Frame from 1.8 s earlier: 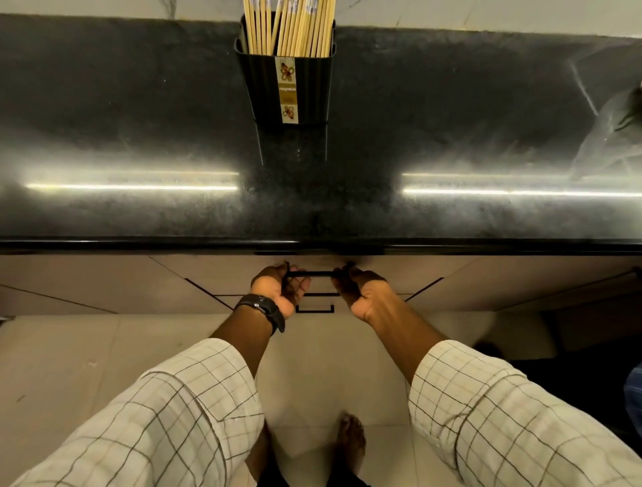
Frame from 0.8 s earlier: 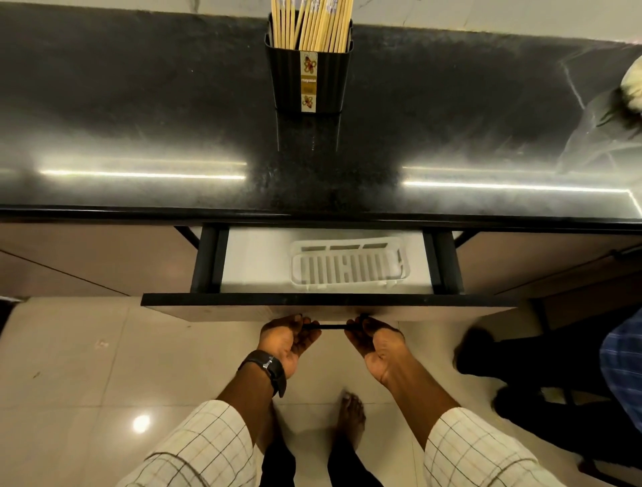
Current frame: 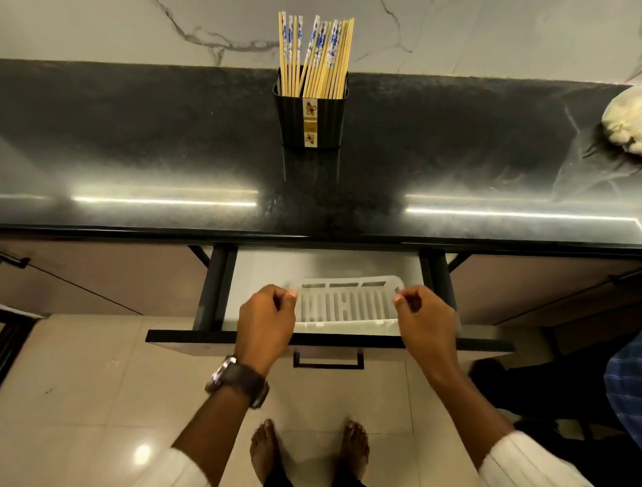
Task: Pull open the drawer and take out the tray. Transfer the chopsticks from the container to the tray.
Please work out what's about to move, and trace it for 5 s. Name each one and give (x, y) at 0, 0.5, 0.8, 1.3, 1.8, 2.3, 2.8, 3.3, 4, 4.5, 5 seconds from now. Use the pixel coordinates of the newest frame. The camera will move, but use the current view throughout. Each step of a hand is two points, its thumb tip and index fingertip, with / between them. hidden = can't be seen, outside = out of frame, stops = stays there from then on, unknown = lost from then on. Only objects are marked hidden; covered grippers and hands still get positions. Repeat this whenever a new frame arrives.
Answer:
bunch of blue-patterned wooden chopsticks: (338, 78) (338, 78) (338, 78) (338, 78) (338, 78) (338, 78) (338, 78) (336, 82) outside (369, 162) (325, 235)
left hand: (294, 290)/(294, 305) (298, 291)/(297, 300) (297, 295)/(296, 302) (291, 298)/(279, 303) (273, 302)/(272, 309) (255, 150)/(261, 159) (261, 66)/(269, 67) (288, 42)/(297, 41) (354, 44)/(362, 45) (369, 176)/(379, 200) (336, 223)/(350, 225)
right hand: (397, 298)/(398, 297) (383, 306)/(392, 297) (384, 311)/(394, 298) (382, 312)/(389, 296) (379, 309)/(395, 282) (359, 163)/(357, 161) (349, 51)/(368, 37) (335, 35)/(337, 30) outside (384, 114)/(380, 115) (393, 208)/(397, 204)

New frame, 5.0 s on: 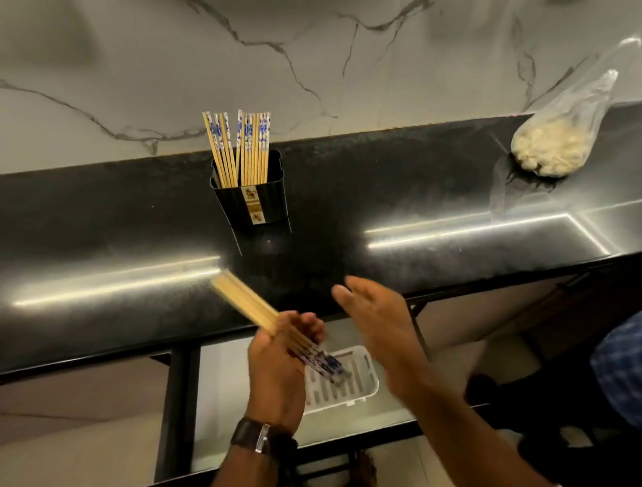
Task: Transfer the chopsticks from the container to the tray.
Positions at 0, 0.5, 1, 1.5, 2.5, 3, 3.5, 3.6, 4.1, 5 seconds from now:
bunch of blue-patterned wooden chopsticks: (281, 326) (278, 392) (301, 386) (312, 383) hidden hidden hidden hidden (304, 361) hidden
bunch of blue-patterned wooden chopsticks: (259, 173) (259, 173) (259, 173) (259, 173) (259, 173) (262, 159) (273, 114) (277, 108) (296, 349) (298, 357)
left hand: (287, 317)/(303, 315) (279, 376)/(294, 368) (251, 380)/(256, 387) (276, 382)/(281, 379) (204, 175)/(218, 166) (212, 171)/(220, 163) (240, 177)/(247, 175) (244, 183)/(253, 181) (254, 344)/(266, 342) (264, 363)/(278, 372)
right hand: (338, 295)/(344, 283) (317, 381)/(312, 378) (345, 368)/(341, 366) (343, 366)/(337, 365) (262, 142)/(280, 133) (261, 127)/(267, 131) (288, 76)/(291, 71) (299, 67)/(303, 66) (342, 339)/(337, 338) (335, 346)/(331, 348)

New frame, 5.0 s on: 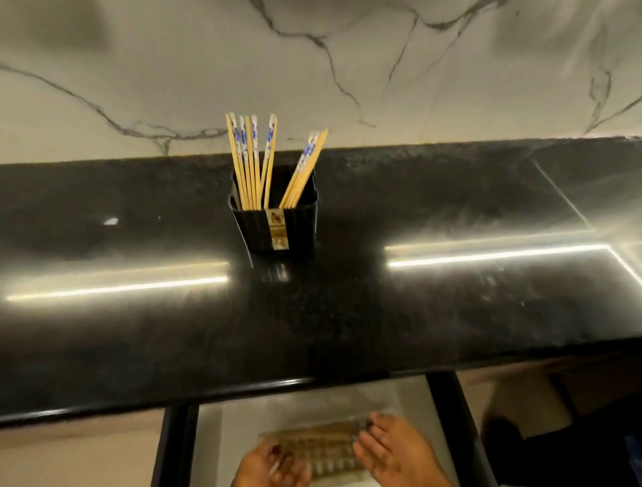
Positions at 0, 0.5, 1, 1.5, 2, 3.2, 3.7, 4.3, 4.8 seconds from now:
bunch of blue-patterned wooden chopsticks: (299, 189) (299, 189) (291, 186) (303, 180) (325, 268) (312, 459) (326, 452) hidden hidden
left hand: (279, 429)/(294, 441) (228, 278)/(244, 288) (229, 320)/(241, 333) (230, 317)/(244, 327) (263, 307)/(299, 307) (276, 476)/(274, 468) (270, 469)/(286, 464) (277, 357)/(281, 385) (249, 247)/(273, 251)
right hand: (367, 413)/(360, 413) (332, 166)/(333, 161) (299, 144)/(304, 147) (312, 130)/(309, 135) (300, 260)/(279, 240) (364, 458)/(355, 455) (378, 437)/(371, 436) (352, 276)/(346, 283) (309, 145)/(316, 155)

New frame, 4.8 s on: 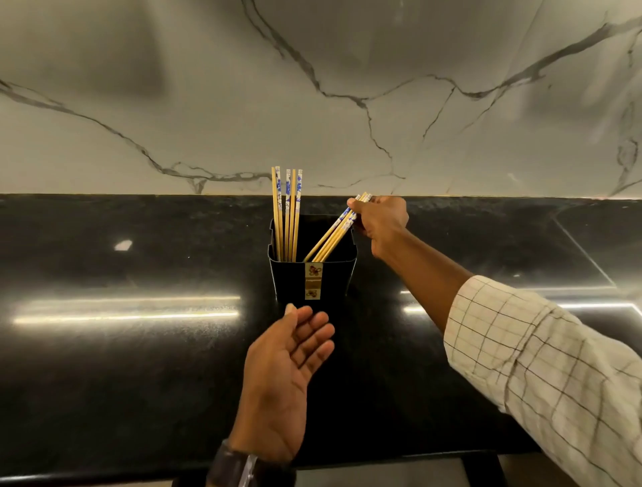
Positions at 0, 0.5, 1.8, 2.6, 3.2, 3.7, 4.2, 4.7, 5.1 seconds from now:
bunch of blue-patterned wooden chopsticks: (329, 244) (337, 237) outside outside outside outside hidden hidden hidden
left hand: (293, 309)/(315, 313) (269, 262)/(294, 263) outside outside outside outside (246, 430)/outside (265, 237)/(294, 254) (250, 202)/(296, 222)
right hand: (349, 201)/(355, 210) (358, 192)/(359, 196) outside outside outside outside (411, 444)/(407, 435) (366, 219)/(377, 208) (344, 203)/(351, 205)

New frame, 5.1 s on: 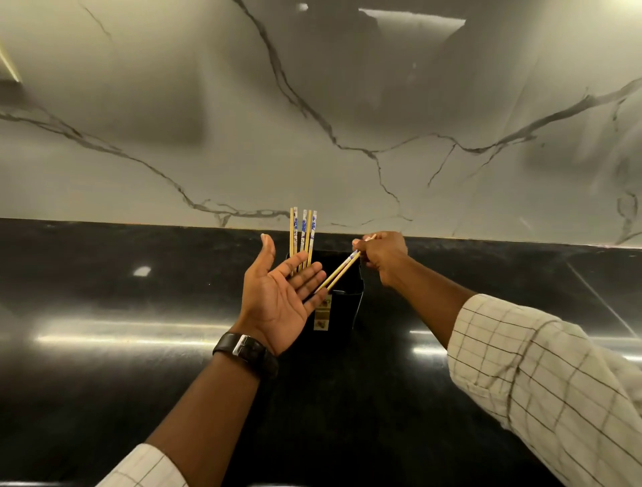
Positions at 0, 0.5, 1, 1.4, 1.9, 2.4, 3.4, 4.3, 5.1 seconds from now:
pair of blue-patterned wooden chopsticks: (338, 274) (372, 251) (360, 316) (366, 411) outside outside outside hidden hidden
bunch of three blue-patterned wooden chopsticks: (307, 253) (307, 253) (307, 253) (307, 253) (307, 253) (307, 253) (307, 253) (307, 253) (308, 269)
left hand: (272, 238)/(310, 257) (367, 263)/(373, 251) (338, 313)/(359, 314) (362, 398)/(381, 393) outside outside outside (317, 473)/outside (253, 238)/(284, 246)
right hand: (354, 242)/(360, 243) (377, 196)/(380, 168) (578, 302)/(569, 297) outside outside outside outside (403, 476)/(401, 479) (302, 232)/(316, 220)

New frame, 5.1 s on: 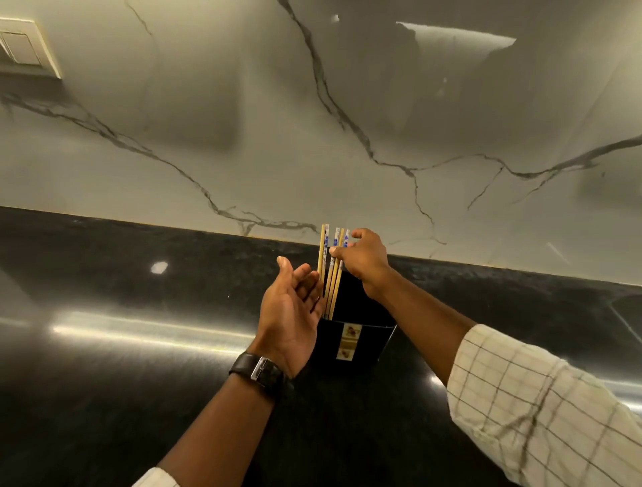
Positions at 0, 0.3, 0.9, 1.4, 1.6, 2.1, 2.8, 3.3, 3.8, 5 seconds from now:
bunch of three blue-patterned wooden chopsticks: (334, 289) (333, 283) (387, 239) (456, 354) (428, 383) (404, 384) outside outside outside outside
left hand: (283, 257)/(314, 266) (277, 258)/(310, 267) (390, 272)/(399, 266) (437, 379)/(458, 400) (416, 382)/(440, 395) (423, 396)/(442, 391) outside outside outside outside
right hand: (332, 251)/(347, 238) (329, 246)/(333, 241) (402, 198)/(414, 185) (626, 197)/(639, 213) outside outside (504, 400)/(467, 417) outside outside outside

